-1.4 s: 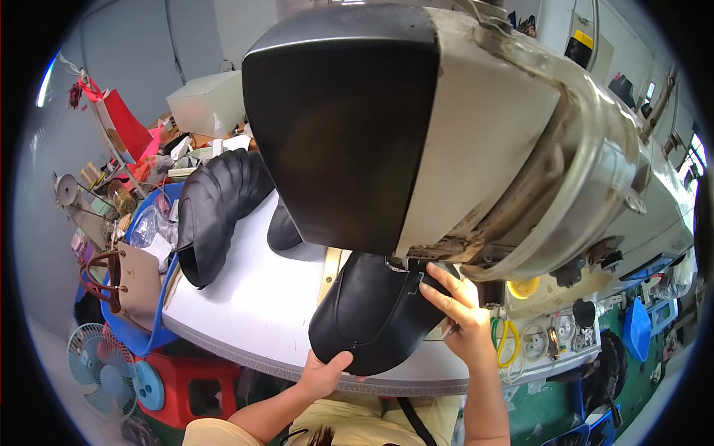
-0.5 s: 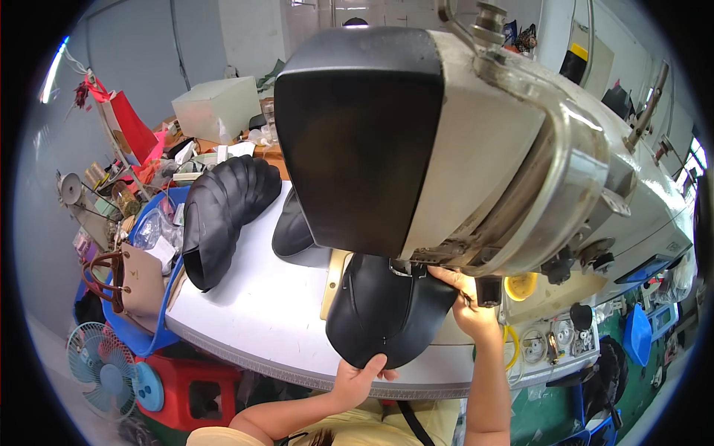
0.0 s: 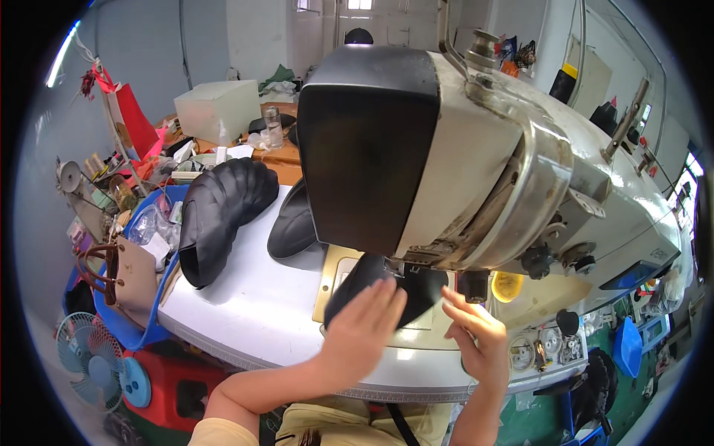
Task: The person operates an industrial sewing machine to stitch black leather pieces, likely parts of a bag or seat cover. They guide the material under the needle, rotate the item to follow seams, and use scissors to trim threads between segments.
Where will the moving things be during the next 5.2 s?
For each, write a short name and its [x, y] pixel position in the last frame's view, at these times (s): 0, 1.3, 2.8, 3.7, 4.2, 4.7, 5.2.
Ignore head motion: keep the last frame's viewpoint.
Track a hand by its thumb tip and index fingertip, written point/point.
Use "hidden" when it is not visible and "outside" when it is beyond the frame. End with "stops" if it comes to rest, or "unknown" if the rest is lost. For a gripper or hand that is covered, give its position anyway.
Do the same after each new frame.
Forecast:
black leather shoe upper: [385, 284] [256, 239] [299, 245] stops
black leather shoe upper: [205, 236] [205, 236] [361, 312] [405, 303] [407, 303] [405, 300] [400, 297]
small thread snips: hidden [354, 326] [417, 339] [454, 301] [456, 301] [456, 310] [400, 330]
left hand: [380, 314]/[395, 284] [231, 254]/[239, 254] [328, 320]/[336, 310] [376, 289]/[391, 277] stops
right hand: [452, 328]/[443, 301] [339, 324]/[346, 324] [387, 338]/[394, 309] [431, 295]/[435, 277] [433, 294]/[435, 279] [426, 304]/[434, 283] [405, 323]/[404, 294]

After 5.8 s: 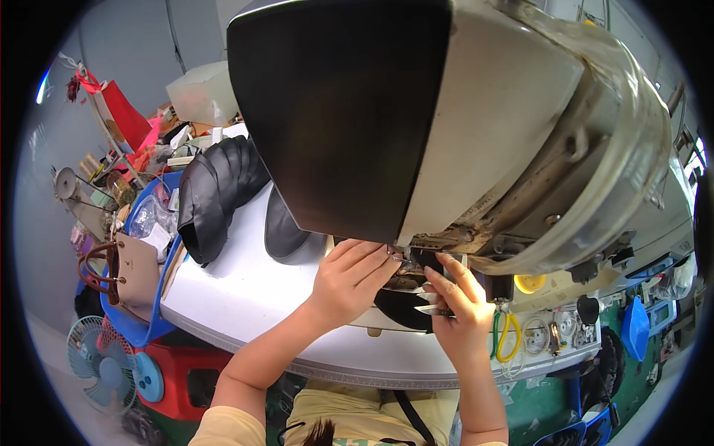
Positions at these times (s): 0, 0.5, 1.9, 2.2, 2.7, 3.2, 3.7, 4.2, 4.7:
black leather shoe upper: [402, 284] [389, 275] [360, 279] [358, 280] [356, 280] [354, 276] [363, 285] [362, 294] [369, 303]
small thread snips: [435, 304] [446, 309] [404, 353] [410, 350] [417, 335] [399, 340] [414, 333] [413, 339] [444, 324]
left hand: [385, 271]/[395, 257] [372, 291]/[361, 260] [328, 297]/[337, 268] [331, 298]/[334, 267] [335, 290]/[339, 261] [344, 281]/[344, 253] [336, 300]/[360, 279] [310, 310]/[324, 280] [346, 344]/[346, 316]
right hand: [447, 299]/[429, 272] [452, 299]/[441, 279] [407, 342]/[404, 315] [410, 339]/[406, 312] [426, 324]/[414, 296] [392, 317]/[400, 294] [422, 317]/[411, 286] [424, 325]/[409, 294] [449, 310]/[425, 283]

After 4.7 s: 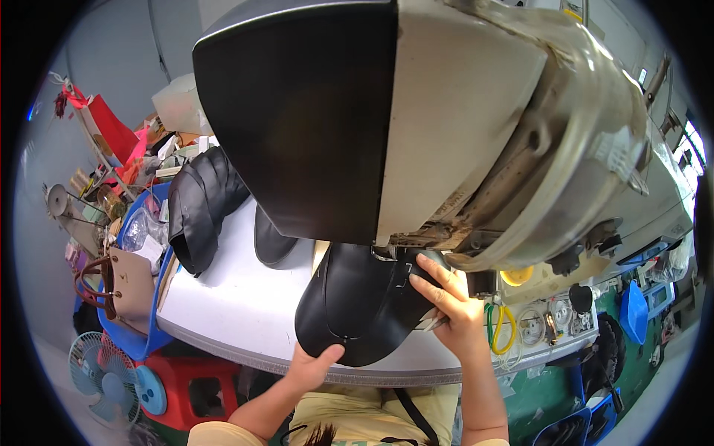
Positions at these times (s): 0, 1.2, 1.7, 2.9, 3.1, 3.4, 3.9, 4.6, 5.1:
black leather shoe upper: [359, 303] [375, 280] [313, 304] [267, 218] [261, 233] stops
black leather shoe upper: [194, 226] [194, 226] [194, 226] [194, 226] [194, 216] [194, 228] [314, 306] [344, 313] [396, 304]
small thread snips: [435, 321] [451, 315] [354, 300] [346, 319] [354, 321] [350, 321] [373, 308] [391, 316] [457, 290]
left hand: [340, 345]/[338, 317] [379, 308]/[396, 279] [271, 282]/[284, 283] [252, 216]/[244, 203] [193, 240]/[181, 211] [168, 240]/[168, 223] [261, 324]/[270, 317] [323, 340]/[333, 331] [367, 287]/[381, 275]
right hand: [440, 306]/[414, 281] [451, 300]/[436, 272] [344, 308]/[353, 284] [341, 324]/[350, 313] [348, 326]/[358, 314] [344, 326]/[352, 315] [341, 329]/[344, 302] [359, 327]/[351, 312] [426, 294]/[432, 290]

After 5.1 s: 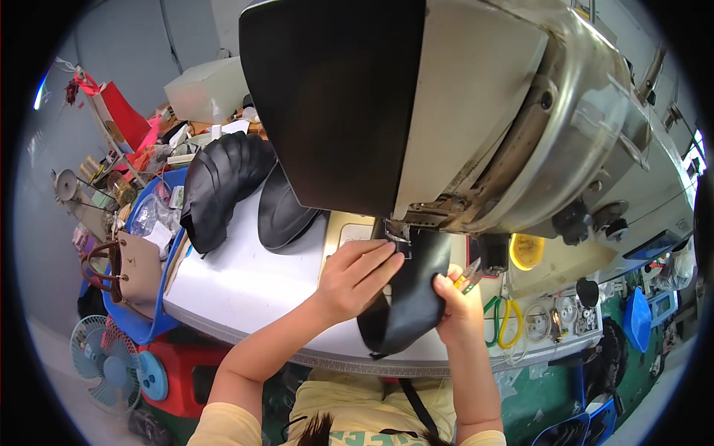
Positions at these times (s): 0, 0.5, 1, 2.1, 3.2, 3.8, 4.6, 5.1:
black leather shoe upper: [407, 288] [416, 277] [417, 275] [410, 270] [370, 261] [359, 263] stops
small thread snips: [466, 278] [472, 273] [473, 270] [427, 308] [385, 342] [409, 343] [426, 332] [414, 324]
left hand: [378, 272]/[393, 258] [384, 257]/[392, 250] [384, 254]/[392, 248] [383, 252]/[391, 242] [328, 251]/[346, 241] [329, 284]/[332, 252] [338, 287]/[333, 252] [349, 272]/[341, 244]
right hand: [436, 280]/[442, 277] [450, 266]/[460, 270] [452, 265]/[456, 264] [415, 287]/[419, 259] [390, 327]/[384, 300] [409, 330]/[401, 303] [422, 322]/[412, 288] [406, 297]/[407, 273]

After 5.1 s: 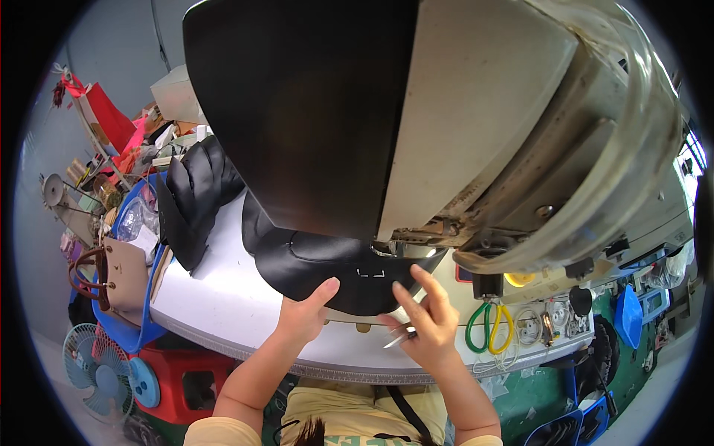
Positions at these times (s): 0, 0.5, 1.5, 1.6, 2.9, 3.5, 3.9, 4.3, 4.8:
black leather shoe upper: [340, 277] [360, 289] [364, 304] [366, 299] [289, 294] [241, 260] [265, 224] [263, 237] [263, 237]
black leather shoe upper: [185, 223] [185, 223] [185, 223] [185, 223] [185, 223] [185, 223] [185, 223] [181, 219] [271, 265]
small thread snips: [402, 336] [408, 332] [445, 314] [451, 299] [330, 275] [343, 299] [588, 406] [447, 347] [375, 305]
left hand: [334, 282]/[325, 252] [283, 290]/[340, 283] [343, 347]/[352, 335] [351, 342]/[361, 336] [264, 296]/[280, 292] [227, 265]/[237, 259] [241, 228]/[240, 226] [189, 253]/[182, 255] [298, 352]/[284, 360]
right hand: [393, 308]/[393, 284] [414, 310]/[398, 282] [444, 293]/[419, 272] [450, 282]/[423, 259] [327, 280]/[336, 272] [324, 299]/[329, 286] [600, 426]/outside unknown

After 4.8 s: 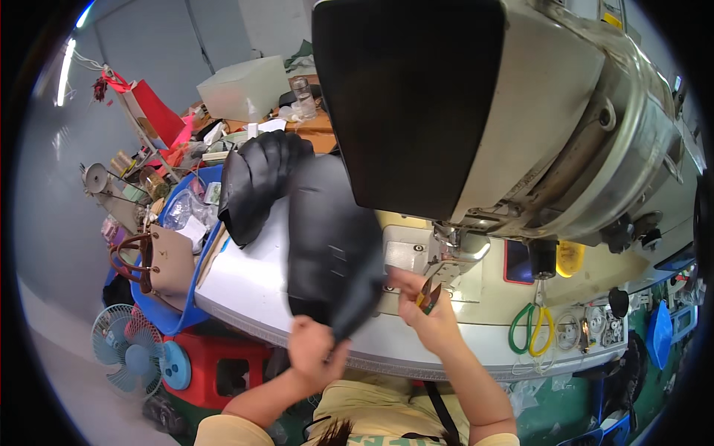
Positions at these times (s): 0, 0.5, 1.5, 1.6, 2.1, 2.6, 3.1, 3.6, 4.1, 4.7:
black leather shoe upper: [335, 251] [403, 291] [460, 288] [459, 287] [462, 285] [459, 284] [455, 272] [451, 269] [432, 265] [407, 261]
small thread snips: [428, 297] [461, 294] [510, 282] [510, 280] [507, 284] [507, 281] [440, 323] [467, 311] [492, 291] [424, 346]
left hand: [347, 341]/[334, 346] [377, 319]/[386, 308] [428, 267]/[439, 258] [429, 262]/[438, 254] [429, 257]/[443, 249] [425, 255]/[440, 250] [420, 255]/[435, 249] [426, 256]/[435, 245] [375, 243]/[386, 236] [372, 273]/[377, 247]
right hand: [396, 304]/[393, 282] [430, 305]/[426, 281] [488, 275]/[490, 272] [490, 271]/[492, 266] [488, 274]/[477, 261] [488, 272]/[489, 262] [440, 303]/[449, 271] [463, 288]/[459, 262] [479, 272]/[472, 252] [437, 330]/[431, 302]

